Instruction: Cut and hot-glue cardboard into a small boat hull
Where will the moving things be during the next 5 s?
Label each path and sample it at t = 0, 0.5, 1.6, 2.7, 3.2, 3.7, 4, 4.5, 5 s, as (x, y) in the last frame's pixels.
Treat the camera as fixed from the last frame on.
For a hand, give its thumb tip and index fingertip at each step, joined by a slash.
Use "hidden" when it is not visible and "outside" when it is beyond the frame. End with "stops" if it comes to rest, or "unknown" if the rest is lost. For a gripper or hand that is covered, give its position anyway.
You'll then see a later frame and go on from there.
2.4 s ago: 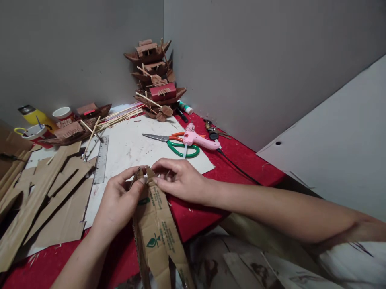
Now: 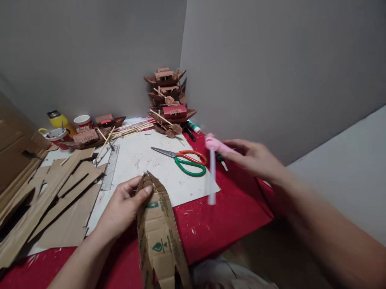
cardboard boat hull: (159, 233) (142, 233) (148, 232) (149, 233) (149, 232) (156, 230) (155, 228) (159, 230) (161, 230)
pink hot glue gun: (217, 146) hidden (182, 195) (182, 209) (181, 211) (181, 178) (182, 163) (188, 163) (188, 163)
left hand: (156, 187)/(156, 186) (148, 181)/(143, 183) (143, 183)/(142, 189) (143, 183)/(142, 189) (144, 184)/(143, 189) (143, 183)/(141, 189) (144, 183)/(141, 188) (149, 185)/(148, 189) (153, 186)/(153, 188)

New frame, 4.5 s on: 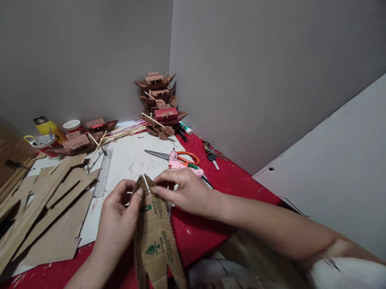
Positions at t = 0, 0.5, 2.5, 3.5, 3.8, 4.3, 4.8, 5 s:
cardboard boat hull: (154, 234) (156, 235) (165, 239) (168, 234) (165, 233) (164, 233) (163, 235) (149, 219)
right hand: (153, 190)/(152, 189) (154, 189)/(154, 194) (156, 186)/(147, 186) (155, 185)/(155, 183) (159, 187)/(161, 193) (160, 187)/(168, 194) (160, 186)/(161, 192) (160, 178)/(155, 177)

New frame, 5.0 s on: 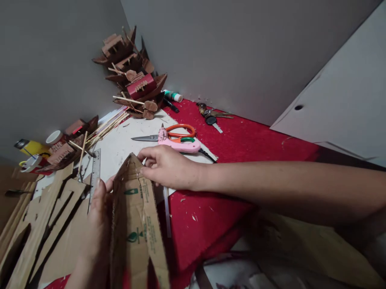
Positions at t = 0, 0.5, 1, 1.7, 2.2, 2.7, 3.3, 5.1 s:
cardboard boat hull: (137, 223) (128, 231) (136, 234) (147, 239) (156, 235) (167, 239) (168, 241) (128, 234)
left hand: (107, 176)/(128, 170) (112, 176)/(149, 190) (119, 183)/(127, 178) (135, 189)/(133, 187) (130, 188)/(130, 182) (140, 187)/(139, 188) (137, 185)/(138, 178) (119, 179)/(151, 184)
right hand: (144, 172)/(136, 172) (134, 177)/(125, 154) (141, 179)/(133, 180) (144, 185)/(142, 185) (136, 177)/(127, 180) (143, 181)/(142, 190) (138, 177)/(141, 188) (140, 164)/(127, 158)

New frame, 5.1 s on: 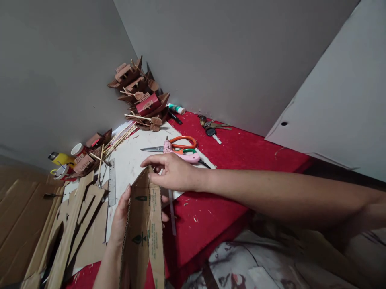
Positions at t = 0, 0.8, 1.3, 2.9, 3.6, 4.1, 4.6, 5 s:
cardboard boat hull: (143, 229) (146, 230) (138, 226) (125, 185) (127, 181) (128, 179) (123, 183) (135, 226)
left hand: (135, 186)/(160, 190) (133, 185)/(154, 190) (111, 193)/(131, 186) (137, 192)/(70, 183) unknown
right hand: (150, 174)/(140, 169) (148, 171)/(139, 160) (156, 159)/(144, 156) (139, 185)/(137, 184) unknown

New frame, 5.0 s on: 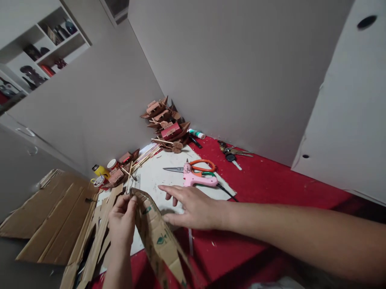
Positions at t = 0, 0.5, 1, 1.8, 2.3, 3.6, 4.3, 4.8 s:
cardboard boat hull: (158, 233) (181, 243) (183, 245) (183, 242) (166, 235) (171, 240) (176, 244) (176, 241)
pink hot glue gun: (195, 178) (195, 178) (195, 178) (195, 178) (191, 179) (188, 201) (186, 207) (187, 206)
left hand: (138, 196)/(137, 197) (165, 203)/(166, 202) (166, 204)/(169, 203) (161, 199)/(167, 195) (151, 198)/(155, 193) (155, 200)/(166, 197) (159, 201)/(169, 199) (159, 201)/(170, 199)
right hand: (165, 221)/(158, 188) (172, 202)/(171, 206) (173, 202)/(174, 210) (172, 199)/(172, 205) (189, 186)/(186, 172) (180, 210)/(191, 209) (179, 215)/(192, 212) (179, 215)/(191, 213)

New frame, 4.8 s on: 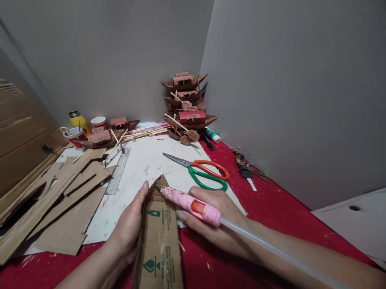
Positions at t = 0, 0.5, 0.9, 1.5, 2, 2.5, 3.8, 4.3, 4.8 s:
cardboard boat hull: (158, 243) (158, 243) (159, 243) (160, 243) (160, 249) (159, 250) (180, 255) (191, 259) (198, 259)
pink hot glue gun: (192, 206) (198, 205) (195, 208) (195, 216) (196, 215) (193, 225) (204, 179) stops
left hand: (152, 185)/(162, 187) (150, 185)/(160, 185) (148, 186)/(155, 183) (148, 184)/(156, 183) (154, 187)/(164, 187) (153, 186)/(164, 188) (155, 192)/(165, 195) (170, 207)/(167, 205) (174, 207)/(170, 210)
right hand: (178, 214)/(193, 215) (181, 212)/(194, 215) (180, 215)/(195, 217) (180, 221)/(199, 224) (181, 219)/(198, 221) (180, 231)/(197, 229) (181, 207)/(181, 211) (186, 207)/(195, 215) (187, 208)/(205, 216)

